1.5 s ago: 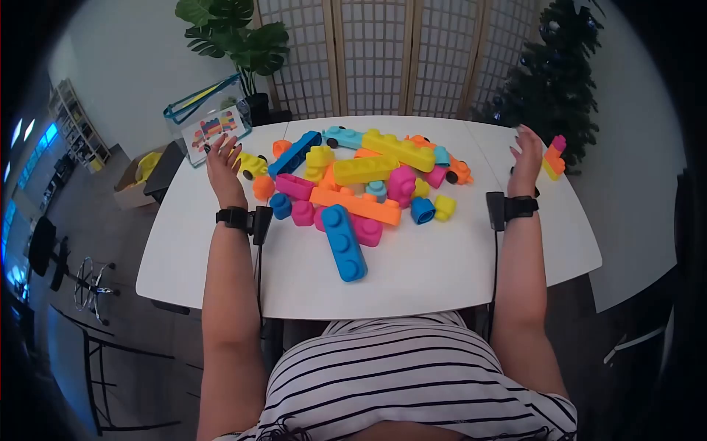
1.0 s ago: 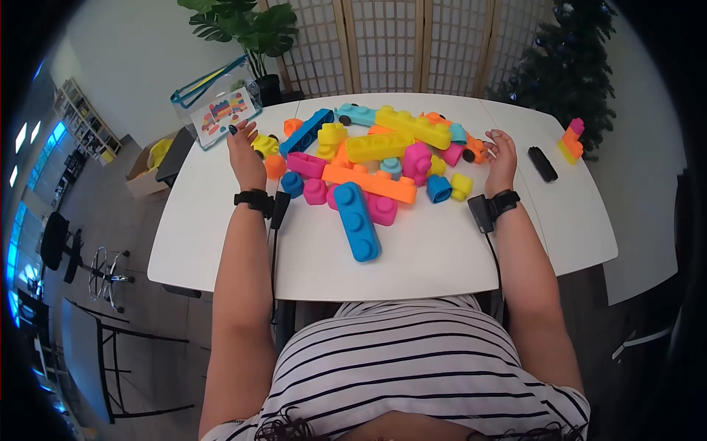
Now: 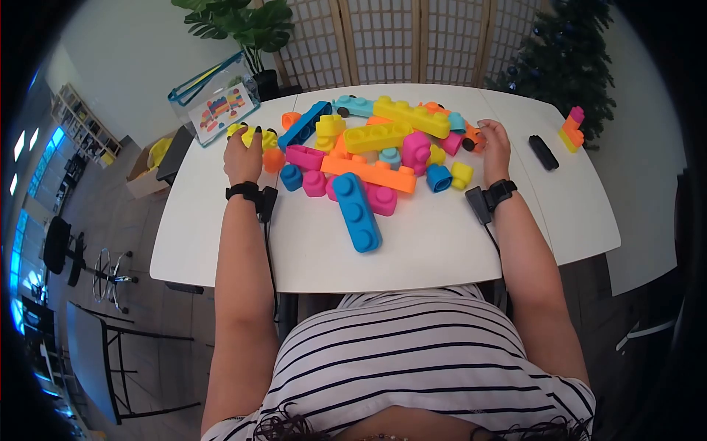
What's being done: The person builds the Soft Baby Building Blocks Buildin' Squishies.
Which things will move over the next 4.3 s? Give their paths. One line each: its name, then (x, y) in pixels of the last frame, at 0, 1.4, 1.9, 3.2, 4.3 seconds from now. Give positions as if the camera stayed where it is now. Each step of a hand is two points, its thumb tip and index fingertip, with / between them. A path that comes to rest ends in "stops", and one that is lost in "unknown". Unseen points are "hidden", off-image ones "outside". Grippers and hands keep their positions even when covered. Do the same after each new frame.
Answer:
yellow wheeled base: (254, 136) (250, 140) (416, 216) (367, 235) (357, 243)
blue three-stud block: (357, 212) (357, 212) (357, 212) (303, 209) (265, 209)
pink three-stud block: (379, 198) (379, 198) (379, 198) (379, 198) (357, 191)
left hand: (258, 130)/(248, 127) (230, 146)/(240, 125) (400, 256)/(407, 207) (311, 231)/(314, 201) (314, 249)/(331, 227)
right hand: (482, 122)/(478, 120) (399, 228)/(373, 178) (429, 224)/(415, 189) (424, 249)/(408, 213) (381, 202)/(377, 178)

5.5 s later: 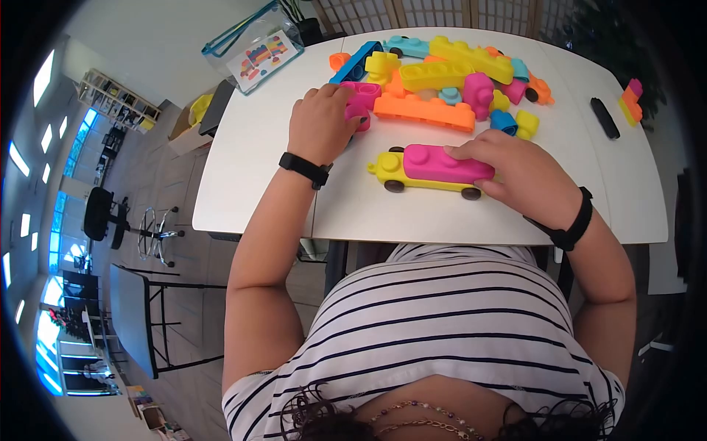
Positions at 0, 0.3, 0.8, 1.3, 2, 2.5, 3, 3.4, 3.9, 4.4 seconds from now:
yellow wheeled base: (429, 182) (438, 181) (444, 183) (444, 187) (444, 187) (443, 183) (434, 184) (444, 189) stops
pink three-stud block: (445, 164) (459, 164) (459, 163) (458, 167) (458, 167) (439, 162) (429, 163) (436, 170) stops
pink single-stud block: (357, 115) (366, 112) (405, 159) (410, 159) (392, 148) (390, 155) (392, 157) (392, 165) stops
light blue two-stud block: (519, 69) (519, 69) (519, 69) (519, 69) (525, 55) (471, 147) (461, 152) (446, 158) (480, 161) (480, 161)
yellow single-stud block: (527, 125) (527, 125) (527, 125) (527, 125) (527, 125) (527, 125) (527, 125) (527, 125) (523, 116) (518, 103)
left hand: (359, 112)/(349, 91) (356, 112)/(350, 93) (400, 152)/(402, 132) (402, 163)/(404, 139) (399, 164)/(401, 142) (418, 176)/(434, 139) (414, 177)/(412, 99) (384, 121)/(368, 54) (401, 82)/(406, 64) (406, 108)/(414, 87)
right hand: (483, 184)/(459, 154) (493, 184)/(475, 154) (493, 183)/(475, 154) (516, 109)/(498, 84) (538, 69)/(532, 44) (490, 168)/(486, 139) (456, 168)/(463, 129) (448, 181)/(451, 147) (499, 121)/(485, 93) (520, 125)/(520, 87)

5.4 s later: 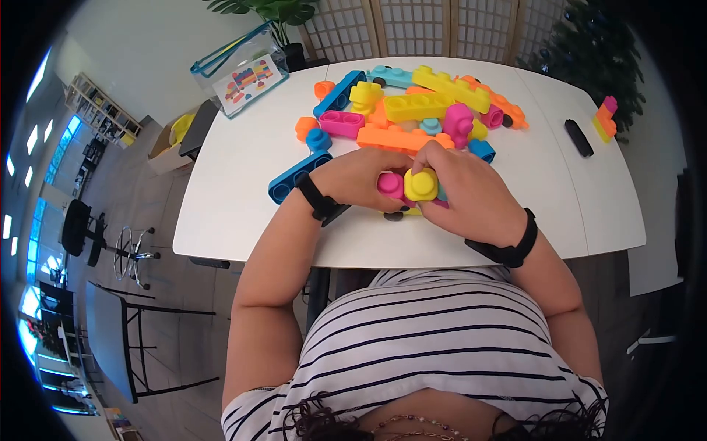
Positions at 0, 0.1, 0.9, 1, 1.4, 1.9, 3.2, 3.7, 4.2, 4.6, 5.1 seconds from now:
yellow wheeled base: (413, 212) (417, 210) (398, 205) (398, 205) (398, 205) (398, 205) (438, 210) (436, 211) (442, 208) (444, 210) (285, 117)
pink three-stud block: (422, 198) (422, 198) (422, 198) (422, 198) (422, 198) (422, 198) (440, 201) (446, 203) (446, 200) (447, 202) (282, 112)
pink single-stud block: (391, 185) (391, 183) (387, 180) (387, 180) (387, 180) (387, 180) (394, 181) (399, 180) (400, 175) (402, 177) (223, 139)
light blue two-stud block: (441, 193) (440, 189) hidden hidden hidden hidden (451, 193) (464, 195) (459, 192) (459, 194) (286, 99)
yellow single-stud block: (421, 184) (420, 179) (413, 175) (413, 175) (413, 175) (413, 175) (415, 173) (429, 177) (427, 171) (425, 173) (231, 120)
orange two-stud block: (378, 115) (378, 115) (378, 115) (378, 115) (377, 114) (358, 82) (466, 171) (480, 172) (475, 171) (476, 172) (267, 76)
left hand: (399, 209)/(416, 172) (400, 207)/(418, 167) (354, 121)/(350, 106) (378, 134)/(374, 114) (393, 142)/(383, 123) (359, 94)/(348, 90) (401, 205)/(417, 151) (371, 188)/(388, 156) (410, 207)/(427, 150) (409, 203)/(427, 154) (256, 135)/(229, 96)
right hand: (425, 195)/(426, 168) (425, 191)/(427, 164) (416, 188)/(411, 153) (415, 189)/(411, 153) (412, 187)/(408, 151) (407, 184)/(417, 117) (478, 192)/(471, 151) (489, 195)/(484, 155) (476, 200)/(472, 141) (472, 204)/(497, 116) (479, 125)/(465, 82)

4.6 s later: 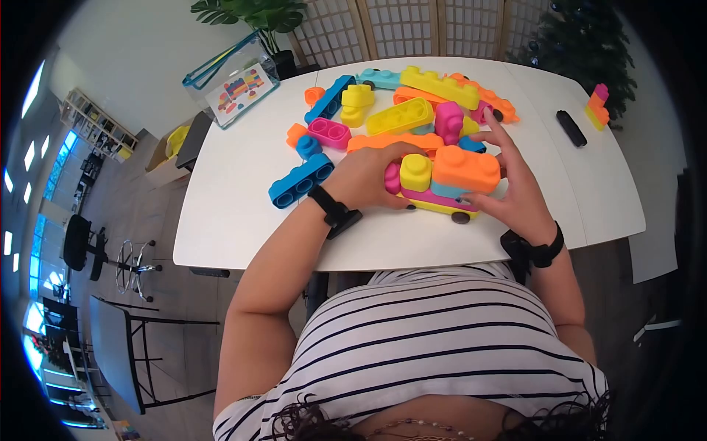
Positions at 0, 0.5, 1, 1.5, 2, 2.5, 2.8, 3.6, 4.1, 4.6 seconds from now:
yellow wheeled base: (436, 207) (270, 127) (230, 188) (235, 197) stops
pink three-stud block: (439, 200) (271, 120) (234, 187) (243, 182) stops
pink single-stud block: (393, 178) (216, 150) (202, 209) (211, 206) stops
light blue two-stud block: (451, 191) (274, 108) (233, 175) (240, 166) stops
yellow single-stud block: (415, 172) (223, 131) (205, 193) (214, 185) stops
orange two-stud block: (466, 168) (255, 85) (222, 159) (229, 151) stops
light blue wheeled base: (381, 78) (381, 78) (375, 77) (375, 66) (347, 168) (390, 203) (384, 195) (349, 196) (355, 197) (358, 191)
yellow three-stud block: (400, 117) (400, 117) (400, 117) (400, 117) (400, 117) (400, 117) (396, 120) (366, 188) (376, 184) (376, 178)
blue single-stud block: (308, 147) (308, 147) (308, 147) (308, 147) (308, 147) (308, 147) (308, 147) (308, 147) (304, 144) (330, 142)
left hand: (401, 202)/(417, 153) (248, 143)/(219, 107) (221, 210)/(203, 188) (215, 195)/(194, 168) (314, 195)/(292, 140) (347, 223)/(353, 193) (340, 209)/(347, 182) (360, 207)/(358, 162) (309, 144)/(307, 126) (316, 145)/(319, 120)
right hand: (464, 200)/(483, 111) (465, 120)/(449, 79) (390, 90)/(380, 69) (393, 81)/(396, 65) (386, 183)/(372, 148) (399, 148)/(383, 126) (419, 137)/(406, 112) (373, 208)/(365, 172) (379, 203)/(362, 168) (383, 200)/(365, 160)

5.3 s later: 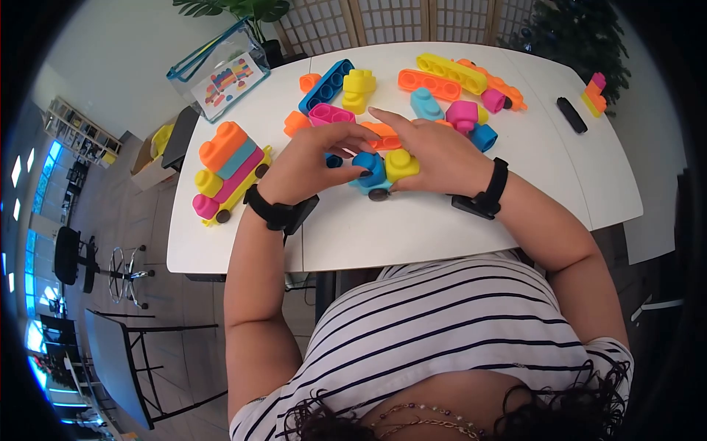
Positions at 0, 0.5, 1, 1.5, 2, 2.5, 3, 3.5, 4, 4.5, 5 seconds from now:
light blue wheeled base: (378, 186) (412, 190) stops
yellow three-stud block: (403, 165) (424, 177) stops
pink two-stud block: (462, 116) (462, 121) (452, 117) (431, 151) (439, 151) (439, 152) (438, 154) (440, 155) (436, 156) (438, 162) (438, 162)
pink two-stud block: (331, 116) (335, 118) (333, 115) (337, 108) (353, 140) (380, 149) (377, 151) (379, 157) stops
blue four-stud block: (326, 86) (326, 86) (326, 86) (326, 86) (326, 86) (326, 86) (326, 86) (326, 86) (326, 87) (330, 62) (410, 129)
left hand: (360, 171)/(373, 134) (342, 144)/(342, 137) (338, 125)/(341, 117) (336, 119)/(305, 73) (354, 141)/(341, 110) (370, 168)/(374, 132) (370, 167)/(370, 138) (337, 117)/(339, 95) (323, 113)/(311, 103) (278, 75)/(287, 75) (303, 91)/(303, 84)
right hand: (399, 184)/(377, 107) (466, 128)/(449, 102) (472, 120)/(472, 93) (449, 156)/(455, 135) (452, 155)/(462, 137) (453, 157)/(459, 135) (451, 159)/(458, 137) (451, 161)/(459, 139) (448, 161)/(453, 139) (454, 153)/(458, 99) (446, 157)/(441, 110)

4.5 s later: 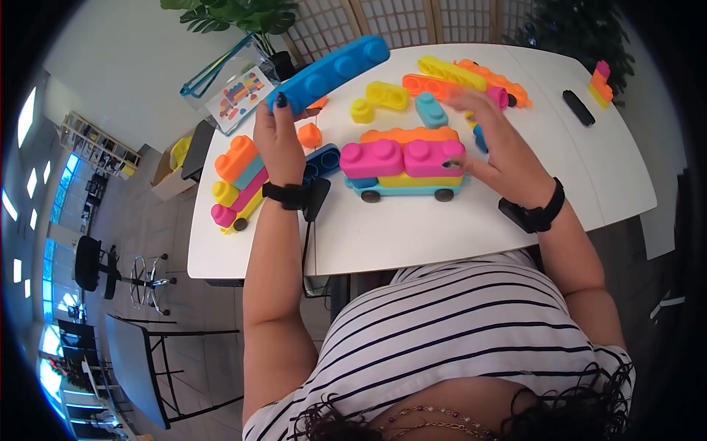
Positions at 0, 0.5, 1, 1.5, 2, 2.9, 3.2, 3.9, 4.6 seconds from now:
yellow wheeled base: (250, 207) (250, 207) (250, 207) (250, 207) (250, 207) (250, 207) (250, 207) (250, 207) (243, 192)
blue three-stud block: (320, 163) (320, 163) (320, 163) (320, 163) (320, 163) (320, 163) (315, 165) (346, 140) (346, 140)
pink three-stud block: (251, 191) (251, 191) (251, 191) (251, 191) (251, 191) (251, 191) (251, 191) (251, 191) (237, 184)
light blue two-stud block: (250, 173) (250, 173) (250, 173) (250, 173) (250, 173) (250, 173) (250, 173) (250, 173) (236, 169)
orange two-stud block: (236, 158) (236, 158) (236, 158) (236, 158) (236, 158) (236, 158) (236, 158) (236, 158) (220, 156)
light blue wheeled base: (407, 192) (407, 192) (407, 192) (407, 192) (407, 192) (391, 193) (433, 191) (382, 204) (286, 200)
yellow three-stud block: (419, 181) (419, 181) (419, 181) (419, 181) (419, 181) (401, 182) (446, 181) (394, 194) (295, 202)
blue single-stud block: (365, 182) (365, 182) (365, 182) (365, 182) (365, 182) (352, 185) (395, 184) (340, 195) hidden
pink two-stud block: (433, 158) (433, 158) (433, 158) (433, 158) (433, 158) (417, 169) (468, 168) (413, 182) (301, 197)
pink two-stud block: (371, 158) (371, 158) (371, 158) (371, 158) (371, 158) (359, 174) (407, 173) (349, 186) (270, 183)
blue four-stud block: (328, 75) (392, 145) (382, 142) (375, 137) (378, 139) (375, 153) (435, 147) (369, 161) (263, 172)
orange single-stud block: (309, 136) (309, 136) (296, 111) (317, 124) (318, 128) (331, 139) (387, 133) (318, 149) (243, 140)
left hand: (280, 92)/(290, 90) (306, 104)/(307, 97) (311, 112)/(295, 90) (335, 139)/(326, 100) (333, 147)/(328, 104) (328, 170)/(308, 116) (300, 176)/(309, 147) (329, 113)/(328, 94) (225, 153)/(210, 149)
right hand: (453, 155)/(451, 101) (442, 159)/(434, 114) (432, 158)/(423, 118) (422, 157)/(409, 118) (425, 155)/(409, 117) (435, 169)/(405, 122) (490, 168)/(457, 120) (433, 185)/(395, 133) (327, 192)/(303, 135)

